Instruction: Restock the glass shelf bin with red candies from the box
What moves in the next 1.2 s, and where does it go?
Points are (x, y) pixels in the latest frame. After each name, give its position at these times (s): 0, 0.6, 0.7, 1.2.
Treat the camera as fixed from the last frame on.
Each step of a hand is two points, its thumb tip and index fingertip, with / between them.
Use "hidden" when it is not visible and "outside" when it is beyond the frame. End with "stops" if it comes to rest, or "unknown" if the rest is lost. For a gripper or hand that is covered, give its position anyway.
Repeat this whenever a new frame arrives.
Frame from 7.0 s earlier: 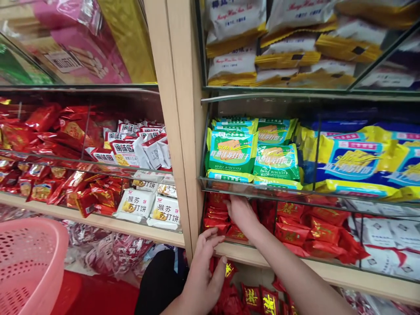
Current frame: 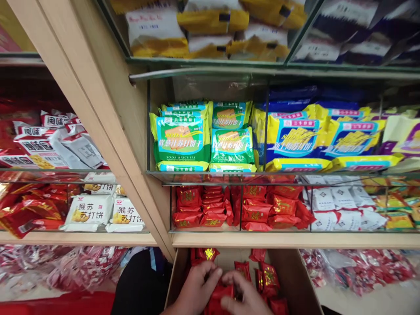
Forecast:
bunch of red candy packets: (221, 297) (234, 293) (235, 295) (243, 286)
left hand: (222, 268)/(221, 282) (226, 247)/(228, 252) (226, 250)/(228, 250) (230, 261)/(236, 275)
right hand: (219, 291)/(224, 292) (244, 257)/(248, 278) (245, 257)/(246, 276) (257, 251)/(250, 266)

